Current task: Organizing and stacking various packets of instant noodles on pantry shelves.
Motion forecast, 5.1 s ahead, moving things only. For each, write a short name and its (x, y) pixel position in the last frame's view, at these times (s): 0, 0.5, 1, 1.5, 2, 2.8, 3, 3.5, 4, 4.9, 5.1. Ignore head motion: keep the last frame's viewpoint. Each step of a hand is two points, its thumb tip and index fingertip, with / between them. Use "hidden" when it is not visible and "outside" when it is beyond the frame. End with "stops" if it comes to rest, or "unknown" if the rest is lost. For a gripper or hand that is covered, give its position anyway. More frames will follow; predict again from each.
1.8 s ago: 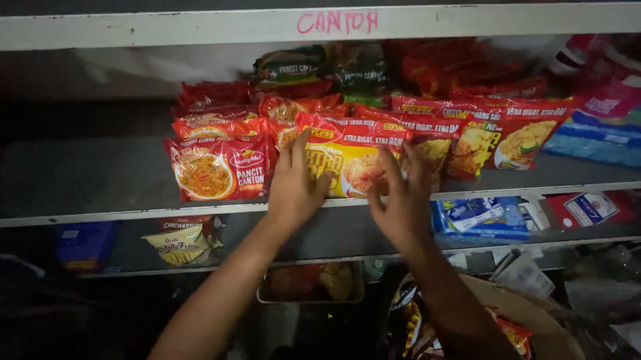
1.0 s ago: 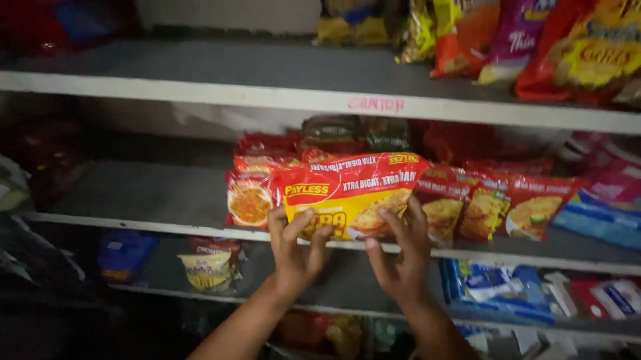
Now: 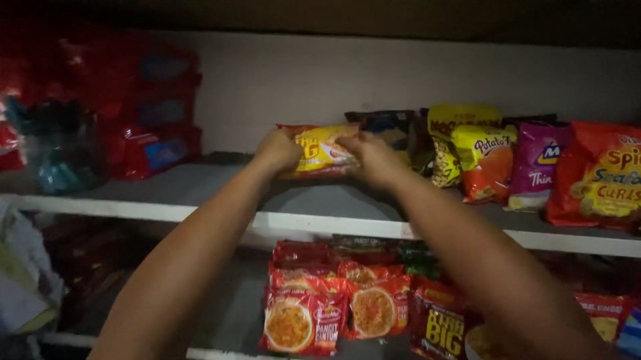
yellow Payless Xtra Big noodle packet: (320, 150) (321, 165) (323, 172) (331, 176) stops
dark red Payless Xtra Big noodle packet: (451, 328) (451, 328) (451, 328) (451, 328) (451, 328) (478, 317) (473, 328) (484, 303) (363, 132) (325, 152) (337, 158)
left hand: (298, 149)/(295, 141) (314, 166)/(295, 145) (310, 184)/(318, 158) (338, 170)/(337, 143) (488, 266)/(485, 248) (459, 332)/(422, 294) (446, 331)/(430, 322) (445, 306)/(426, 286) (323, 130)/(306, 108) (307, 142)/(290, 126) (330, 180)/(323, 137)
right hand: (345, 173)/(339, 140) (343, 185)/(338, 151) (334, 193)/(330, 165) (355, 157)/(350, 140) (500, 256)/(507, 250) (499, 351)/(518, 320) (496, 352)/(521, 324) (502, 345)/(553, 305) (378, 171)/(421, 104) (341, 165)/(347, 135) (345, 173)/(348, 139)

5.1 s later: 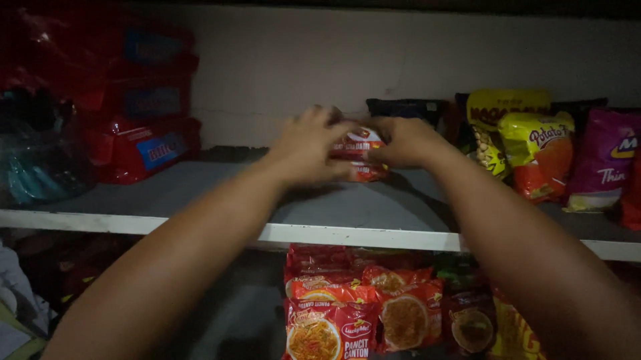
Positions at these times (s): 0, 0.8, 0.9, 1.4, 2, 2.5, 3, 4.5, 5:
dark red Payless Xtra Big noodle packet: (356, 143) (335, 140) (336, 138) (331, 138) stops
orange-yellow cheesy Xtra Big noodle packet: (516, 332) (516, 332) (516, 332) (516, 332) (589, 336) (560, 330) (601, 359) (330, 100) (338, 114)
left hand: (353, 168)/(345, 121) (337, 164)/(358, 146) (336, 160)/(358, 147) (412, 169)/(421, 142) outside/(551, 320) outside/(511, 309) (553, 359)/(537, 336) (322, 99)/(314, 87) (314, 123)/(309, 92)
right hand: (367, 160)/(369, 123) (369, 174)/(364, 140) (373, 169)/(368, 134) (429, 166)/(439, 139) outside outside/(593, 355) outside (357, 123)/(362, 85) (369, 133)/(354, 91)

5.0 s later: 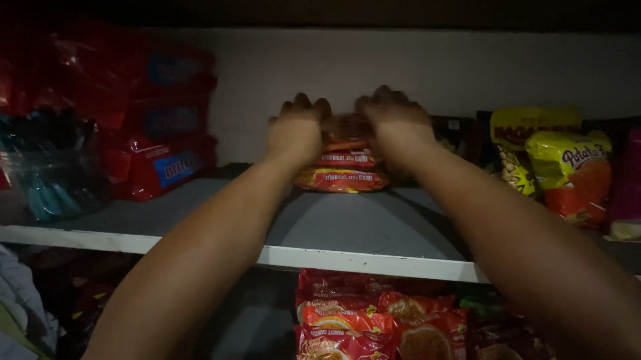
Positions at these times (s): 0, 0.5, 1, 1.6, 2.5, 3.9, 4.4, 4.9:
red Lucky Me Pancit Canton packet: (344, 346) (344, 346) (344, 346) (344, 346) (384, 343) (518, 206) (471, 209) (471, 209)
left hand: (323, 138)/(319, 110) (324, 141)/(338, 118) (373, 159)/(380, 142) (382, 335)/(377, 312) outside/(358, 356) (527, 225)/(526, 204) outside outside
right hand: (376, 147)/(361, 109) (359, 146)/(356, 105) (391, 167)/(390, 145) (444, 349)/(441, 325) outside/(443, 347) (622, 232)/(619, 212) outside outside

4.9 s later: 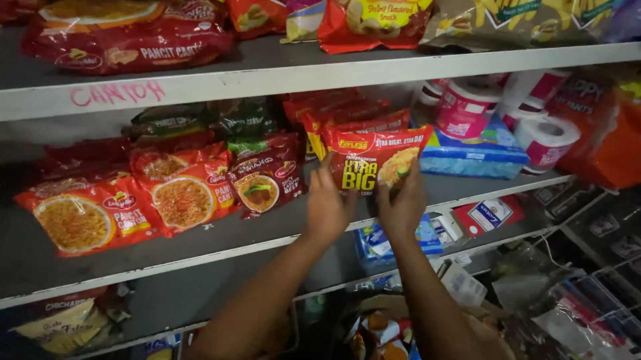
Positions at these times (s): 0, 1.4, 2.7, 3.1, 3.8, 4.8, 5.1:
red Payless Xtra Big noodle packet: (377, 160) (170, 61) outside outside hidden hidden hidden
yellow Payless Xtra Big noodle packet: hidden (346, 152) (346, 152) (346, 152) (346, 152) (346, 152) (360, 144)
left hand: (352, 188)/(327, 152) outside outside outside outside (321, 203)/(321, 183) (342, 202)/(338, 169)
right hand: (382, 183)/(419, 159) (199, 152)/(189, 106) outside outside outside (330, 187)/(325, 174) (364, 176)/(365, 168)

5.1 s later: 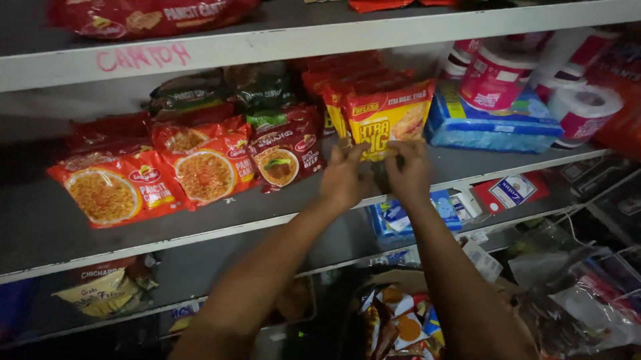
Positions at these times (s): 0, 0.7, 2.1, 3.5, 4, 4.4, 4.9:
yellow Payless Xtra Big noodle packet: (389, 121) (378, 137) outside outside outside outside outside
left hand: (369, 176)/(366, 145) (363, 170)/(352, 154) outside outside outside outside outside
right hand: (390, 152)/(392, 145) (392, 159)/(417, 133) (43, 7)/outside outside outside outside outside

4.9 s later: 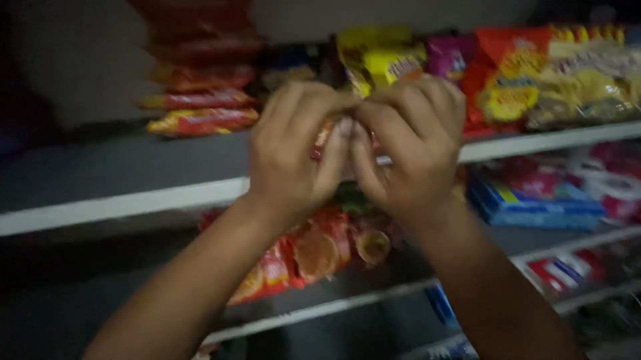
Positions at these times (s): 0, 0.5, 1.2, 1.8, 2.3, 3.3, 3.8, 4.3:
red Payless Xtra Big noodle packet: (440, 193) (440, 193) (442, 198) (458, 208) (464, 224) outside outside outside
left hand: (346, 117)/(350, 97) (457, 239)/(454, 216) (443, 245)/(437, 216) (450, 237)/(455, 218) (436, 271)/(453, 257) (171, 84)/outside outside (148, 10)/outside
right hand: (357, 120)/(363, 107) (470, 226)/(470, 219) (456, 237)/(459, 218) (461, 228)/(462, 218) (456, 258)/(474, 227) (266, 75)/(267, 4) outside (205, 6)/outside

